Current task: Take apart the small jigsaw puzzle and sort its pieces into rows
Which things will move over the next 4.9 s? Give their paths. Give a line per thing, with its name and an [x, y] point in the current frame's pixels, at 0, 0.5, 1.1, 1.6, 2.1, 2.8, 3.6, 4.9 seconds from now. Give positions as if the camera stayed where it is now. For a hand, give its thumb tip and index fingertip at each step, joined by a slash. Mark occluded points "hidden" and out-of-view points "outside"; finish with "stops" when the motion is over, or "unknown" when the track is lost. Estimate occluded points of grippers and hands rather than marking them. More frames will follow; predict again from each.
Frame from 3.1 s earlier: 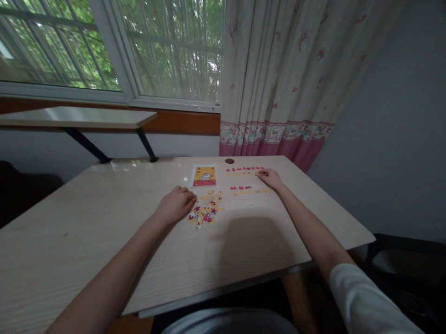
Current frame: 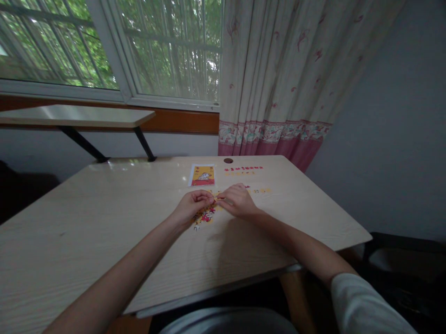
yellow puzzle piece: [215, 198] [215, 197] [240, 176] [244, 174] [259, 170] stops
right hand: [217, 202]/[218, 200] [216, 205]/[216, 197] [240, 181]/[239, 174] [245, 178]/[243, 171] [260, 170]/[260, 168] [261, 174]/[259, 173] [256, 175]/[255, 175] [234, 188]/[233, 189]

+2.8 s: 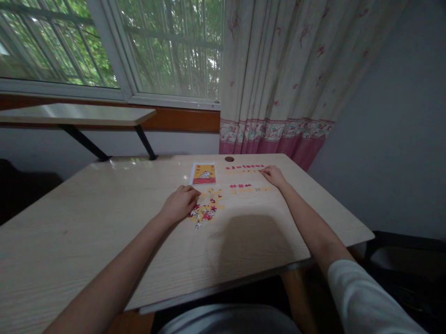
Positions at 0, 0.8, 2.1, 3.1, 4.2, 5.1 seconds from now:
left hand: [197, 198]/[200, 197] [196, 198]/[200, 195] [197, 197]/[198, 195] [195, 197]/[195, 197] [217, 198]/[212, 198] [215, 197]/[212, 200]
right hand: [262, 173]/[260, 172] [257, 173]/[256, 173] [235, 186]/[234, 187] [222, 208]/[221, 209] [218, 203]/[218, 202] [220, 202]/[221, 195]

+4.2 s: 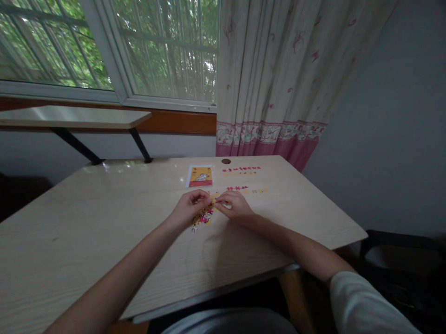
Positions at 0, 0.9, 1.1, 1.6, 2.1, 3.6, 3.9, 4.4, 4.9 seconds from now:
yellow puzzle piece: [213, 199] [213, 199] [215, 197] [231, 186] [262, 172] stops
left hand: [213, 201]/[208, 201] [211, 200]/[208, 203] [212, 200]/[211, 202] [190, 197]/[191, 199] [194, 201]/[195, 203] stops
right hand: [215, 206]/[215, 204] [217, 205]/[217, 197] [220, 201]/[219, 195] [234, 189]/[231, 184] [262, 172]/[262, 171] [265, 176]/[261, 174] [264, 174]/[259, 173] [211, 190]/[206, 192] [206, 191]/[201, 193]

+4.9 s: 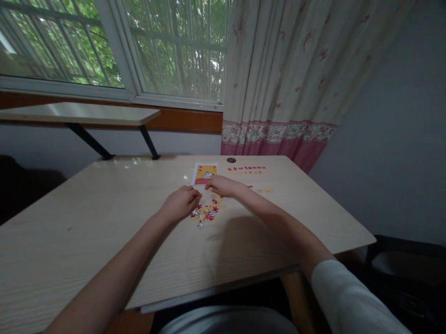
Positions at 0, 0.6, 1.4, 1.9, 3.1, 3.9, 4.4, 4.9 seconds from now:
yellow puzzle piece: [209, 188] [212, 193] [213, 195] [232, 176] [234, 178] [231, 176] stops
left hand: [200, 198]/[199, 201] [214, 202]/[214, 203] [211, 198]/[210, 202] [201, 196]/[201, 198] [201, 200]/[197, 203] [201, 201]/[197, 203] [200, 200]/[199, 202] [213, 197]/[210, 200]
right hand: [212, 189]/[206, 191] [211, 197]/[208, 193] [216, 201]/[213, 195] [235, 181]/[232, 174] [237, 182]/[235, 178] [234, 178]/[233, 176] [232, 178]/[230, 179] [214, 202]/[214, 201]

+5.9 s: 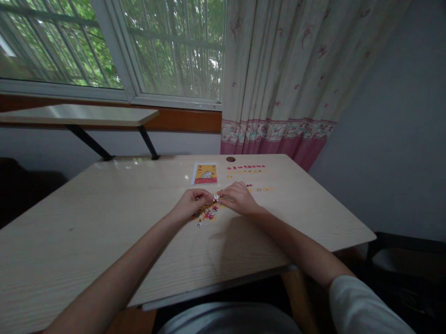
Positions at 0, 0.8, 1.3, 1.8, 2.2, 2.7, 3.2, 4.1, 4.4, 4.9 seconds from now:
white patterned puzzle piece: [216, 198] [233, 180] [237, 178] [278, 187] stops
yellow patterned puzzle piece: hidden hidden hidden hidden hidden hidden hidden [222, 193] [214, 199] [215, 198]
left hand: [214, 199]/[213, 201] [198, 194]/[197, 198] [197, 195]/[196, 197] [198, 195]/[196, 199] [198, 196]/[197, 199] [199, 196]/[197, 200] [200, 196]/[197, 201] [207, 200]/[206, 203] [212, 202]/[213, 203] [212, 199]/[211, 202]
right hand: [219, 202]/[217, 195] [234, 185]/[233, 178] [239, 181]/[238, 174] [278, 189]/[276, 187] [280, 191]/[277, 187] [279, 189]/[277, 187] [241, 193]/[237, 192] [225, 194]/[223, 195] [219, 201]/[217, 201] [218, 203]/[219, 197]

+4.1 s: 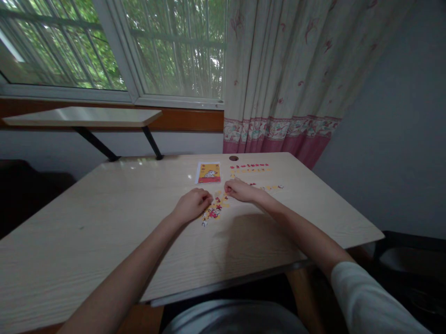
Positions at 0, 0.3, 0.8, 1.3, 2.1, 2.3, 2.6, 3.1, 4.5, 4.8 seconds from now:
yellow patterned puzzle piece: [226, 192] [219, 197] [220, 197] [235, 182] [246, 180] [260, 178] [290, 184] stops
left hand: [211, 199]/[211, 202] [216, 201]/[218, 202] [216, 197]/[215, 201] [210, 193]/[211, 194] [209, 196]/[210, 197] [213, 198]/[216, 193] [214, 199]/[217, 194] [210, 198]/[208, 197] [211, 191]/[212, 193] [216, 196]/[215, 196]
right hand: [229, 193]/[227, 194] [223, 200]/[221, 200] [223, 201]/[223, 195] [237, 185]/[235, 181] [249, 180]/[247, 178] [263, 178]/[262, 175] [292, 184]/[292, 182] [290, 187]/[289, 185] [224, 196]/[222, 188] [221, 199]/[222, 192]

